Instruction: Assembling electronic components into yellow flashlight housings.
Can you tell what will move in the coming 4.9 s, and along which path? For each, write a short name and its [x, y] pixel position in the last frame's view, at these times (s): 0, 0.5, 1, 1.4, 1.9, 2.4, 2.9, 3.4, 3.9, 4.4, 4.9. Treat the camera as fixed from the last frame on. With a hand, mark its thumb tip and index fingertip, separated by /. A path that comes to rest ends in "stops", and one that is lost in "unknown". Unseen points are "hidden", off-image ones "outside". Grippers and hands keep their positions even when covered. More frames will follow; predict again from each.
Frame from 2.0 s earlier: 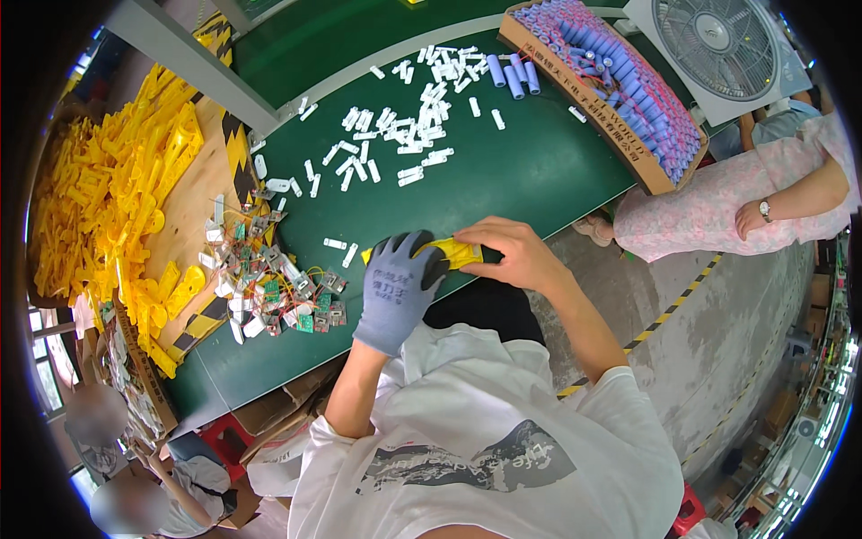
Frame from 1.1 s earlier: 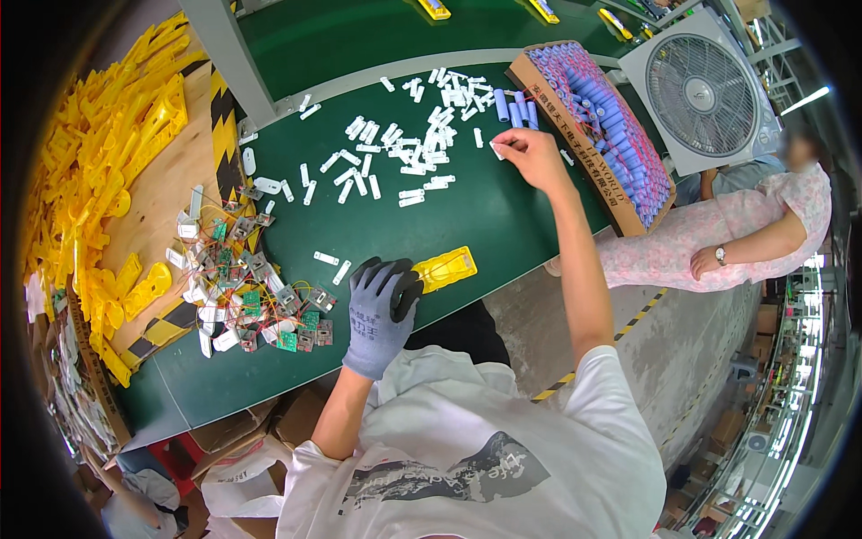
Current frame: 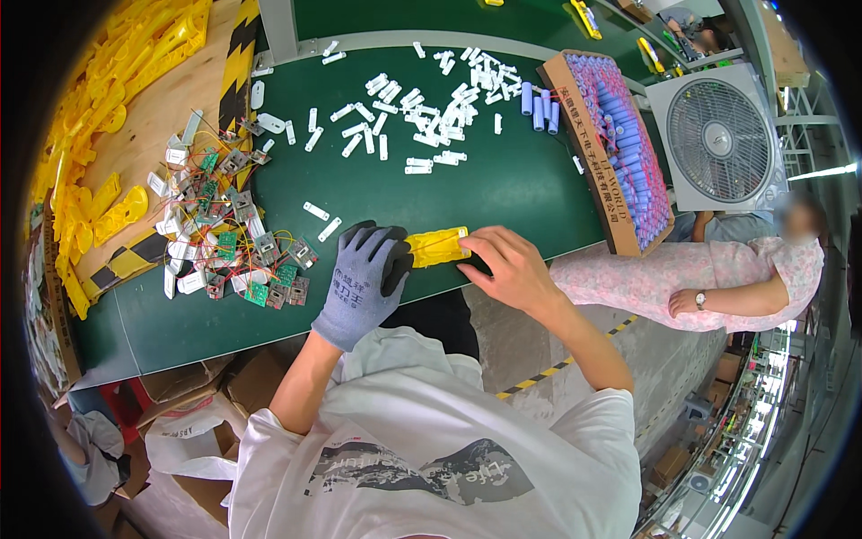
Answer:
yellow flashlight housing: [415, 251] [452, 184] [392, 222] [398, 218] [387, 229] [412, 235] [409, 261] [408, 260] [375, 261] [374, 246] [386, 249]
small white plastic plate: [463, 239] [480, 248] [399, 290] [427, 273] [411, 282] hidden hidden hidden hidden hidden hidden
purple cylindrical battery: [527, 98] [527, 98] [527, 98] [522, 95] [508, 127] [442, 240] [428, 250] [429, 260] [401, 283] hidden hidden
left hand: [398, 268]/[404, 247] [421, 273]/[377, 205] [398, 223]/[390, 200] [407, 226]/[337, 181] [378, 252]/[407, 223] [400, 247]/[399, 229] [390, 264]/[394, 247] [388, 276]/[395, 256] [411, 299]/[359, 245] [383, 243]/[375, 217] [384, 242]/[383, 225]
right hand: [466, 267]/[463, 243] [451, 243]/[477, 217] [485, 195]/[485, 188] [519, 101]/[527, 104] [498, 143]/[510, 126] [438, 250]/[450, 232] [430, 259]/[434, 238] [436, 271]/[431, 258] [404, 304]/[422, 260] [404, 103]/[402, 90] [270, 100]/[289, 91]

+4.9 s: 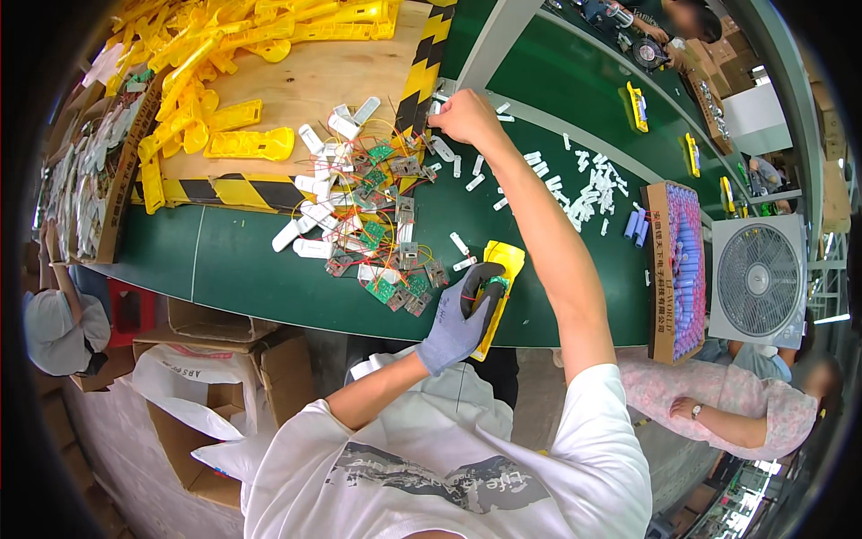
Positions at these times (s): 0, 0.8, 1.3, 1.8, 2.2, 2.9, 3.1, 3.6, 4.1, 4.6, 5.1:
white oval plastic cover: [435, 110] [521, 302] [517, 309] [519, 310] [516, 295] [517, 294] [519, 295] [520, 295] [528, 299] [525, 306] [520, 302]
right hand: [428, 124]/[445, 124] [510, 305]/[520, 299] [502, 313]/[515, 307] [508, 312]/[521, 309] [501, 303]/[511, 279] [506, 304]/[517, 280] [510, 306]/[523, 283] [510, 305]/[517, 291] [531, 300]/[532, 291] [511, 296]/[510, 299] [511, 295]/[507, 296]

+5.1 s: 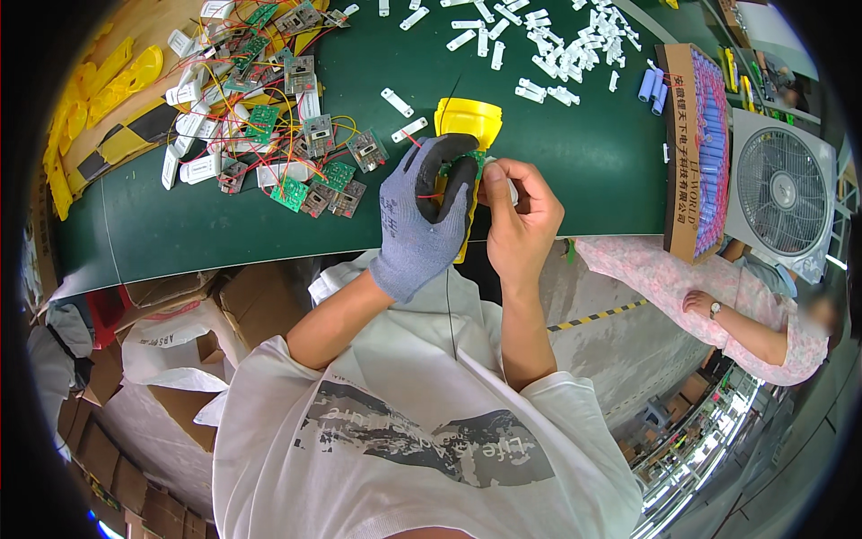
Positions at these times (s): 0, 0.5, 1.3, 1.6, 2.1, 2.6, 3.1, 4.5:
yellow flashlight housing: [465, 172] [471, 171] [472, 170] [465, 180] [464, 183] [478, 182] [536, 149] outside
white oval plastic cover: [501, 181] [499, 181] [494, 166] [482, 173] [477, 172] [491, 171] hidden hidden
left hand: [464, 172]/[464, 145] [473, 171]/[472, 145] [468, 171]/[471, 146] [459, 175]/[465, 151] [452, 176]/[460, 155] [467, 177]/[479, 153] [508, 150]/[529, 125] [234, 7]/outside
right hand: [488, 168]/[484, 169] [501, 181]/[504, 145] [477, 189]/[491, 145] [469, 196]/[486, 149] [471, 188]/[478, 155] [486, 188]/[497, 158] [528, 189]/[545, 139] [519, 187]/[519, 179]

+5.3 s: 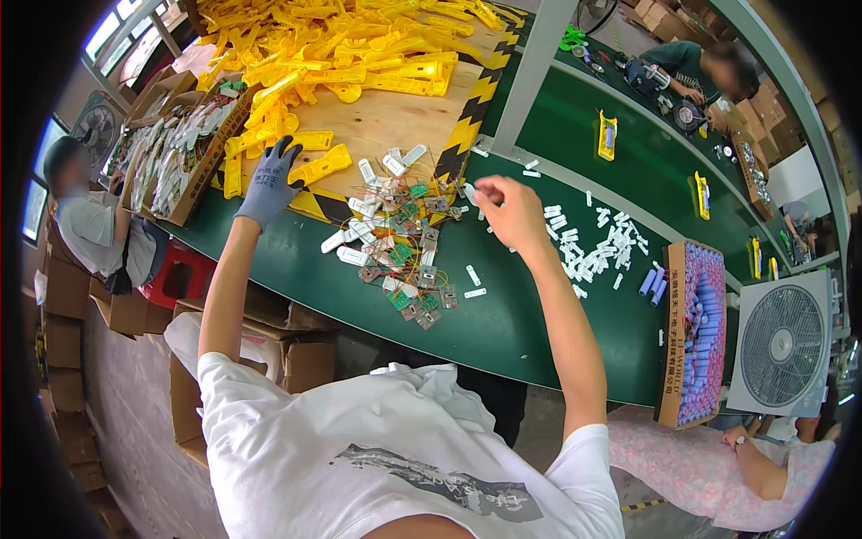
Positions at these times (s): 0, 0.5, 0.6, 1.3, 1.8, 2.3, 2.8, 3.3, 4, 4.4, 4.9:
yellow flashlight housing: [319, 166] [268, 181] [297, 217] [500, 253] [481, 281] [301, 364] [319, 374] [321, 365] [332, 328] [337, 289] [324, 280]
wired circuit board with white cover: hidden [448, 190] [503, 167] [555, 370] [535, 363] [320, 357] hidden hidden hidden hidden hidden
wired circuit board with white cover: hidden hidden hidden hidden hidden hidden hidden hidden [419, 216] [425, 221] [473, 202]
left hand: [295, 182]/[298, 147] [279, 202]/[280, 187] [303, 235]/[324, 222] [504, 271]/[525, 272] [486, 315]/[497, 299] [309, 379]/[312, 369] [326, 378]/[330, 372] [340, 368]/[336, 350] [361, 334]/[365, 317] [361, 299]/[364, 286] [342, 308]/[352, 296]
right hand: [477, 197]/[480, 187] [508, 164]/[525, 148] [500, 180]/[516, 160] [541, 383]/[560, 358] [519, 381]/[537, 363] [307, 352]/[313, 356] [179, 264]/[193, 226] [310, 199]/[314, 190] [401, 160]/[408, 162] [429, 185]/[434, 185] [499, 164]/[485, 174]

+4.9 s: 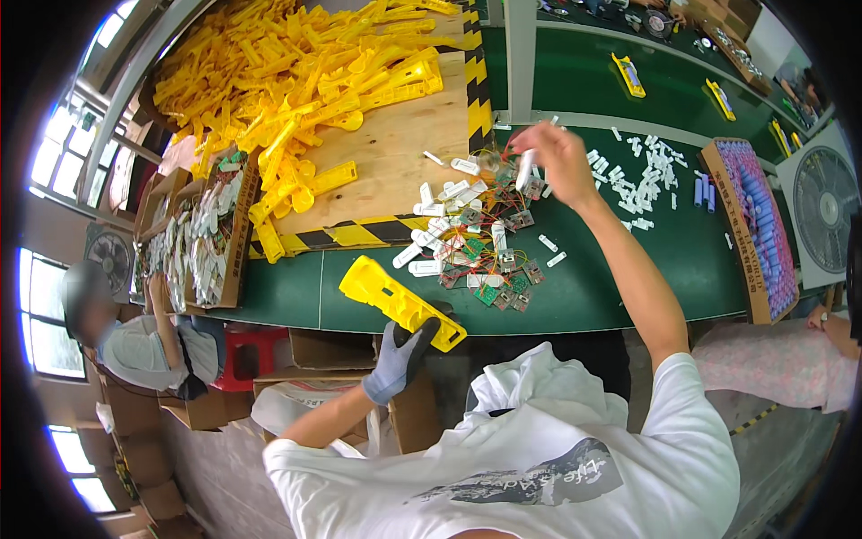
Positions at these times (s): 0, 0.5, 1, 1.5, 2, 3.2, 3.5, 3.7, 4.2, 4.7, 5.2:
yellow flashlight housing: [401, 303] [475, 235] [531, 277] [579, 299] [515, 230] [529, 193] [596, 266] [601, 279] [606, 284] [612, 289] [612, 291]
wired circuit board with white cover: [519, 175] [625, 255] [628, 262] [646, 260] [622, 298] [650, 314] [631, 254] [614, 251] [616, 265] [620, 270] [619, 273]
left hand: [429, 323]/[435, 308] [509, 232]/[509, 218] [572, 270]/[557, 238] [584, 288]/[578, 256] [545, 252]/[516, 220] [554, 214]/[531, 173] [601, 274]/[599, 241] [595, 266]/[599, 254] [599, 269]/[601, 252] [609, 271]/[613, 267] [609, 271]/[612, 280]
right hand: [528, 131]/[518, 145] [638, 206]/[612, 205] [648, 228]/[625, 237] [643, 247]/[609, 227] [620, 313]/[615, 294] [639, 326]/[652, 299] [639, 260]/[640, 253] [622, 249]/[621, 252] [622, 263]/[624, 264] [626, 266]/[627, 269] [631, 277]/[629, 291]

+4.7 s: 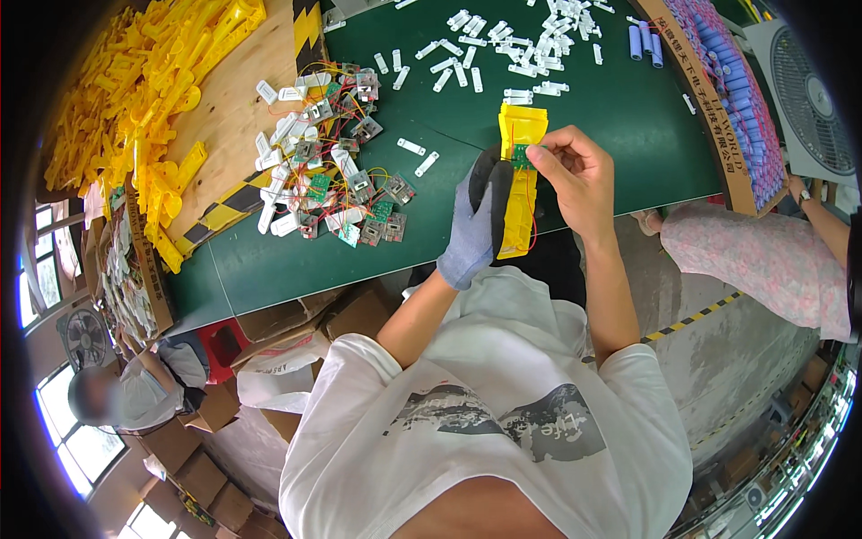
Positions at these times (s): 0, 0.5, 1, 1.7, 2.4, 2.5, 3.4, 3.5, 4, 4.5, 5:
yellow flashlight housing: [519, 182] [518, 185] [520, 186] [497, 173] [520, 191] [519, 191] [523, 187] [524, 188] [522, 186] [508, 194] [508, 195]
wired circuit board with white cover: [524, 156] [523, 160] [525, 163] [471, 157] [498, 179] [496, 179] [496, 189] [494, 191] [500, 194] [483, 199] [485, 207]
purple cylindrical battery: [634, 42] [634, 42] [634, 42] [634, 42] [634, 42] [634, 42] [539, 185] [541, 183] [544, 183] [527, 191] [524, 190]
small white plastic plate: hidden hidden hidden [552, 87] [552, 87] [552, 87] [552, 87] [552, 87] [552, 87] [556, 90] [642, 135]
left hand: [505, 162]/[518, 151] [506, 161]/[516, 170] [507, 171]/[515, 176] [443, 228]/[404, 194] [493, 201]/[496, 187] [495, 205]/[496, 190] [501, 203]/[504, 188] [504, 205]/[503, 189] [508, 203]/[512, 174] [498, 213]/[497, 188] [502, 210]/[496, 178]
right hand: [530, 150]/[536, 152] [540, 164]/[545, 181] [538, 164]/[541, 180] [533, 212]/[548, 183] [563, 215]/[564, 177] [564, 209]/[561, 173] [553, 201]/[555, 185] [555, 201]/[555, 185] [558, 196]/[550, 183] [566, 91]/[575, 96] [651, 146]/[671, 143]

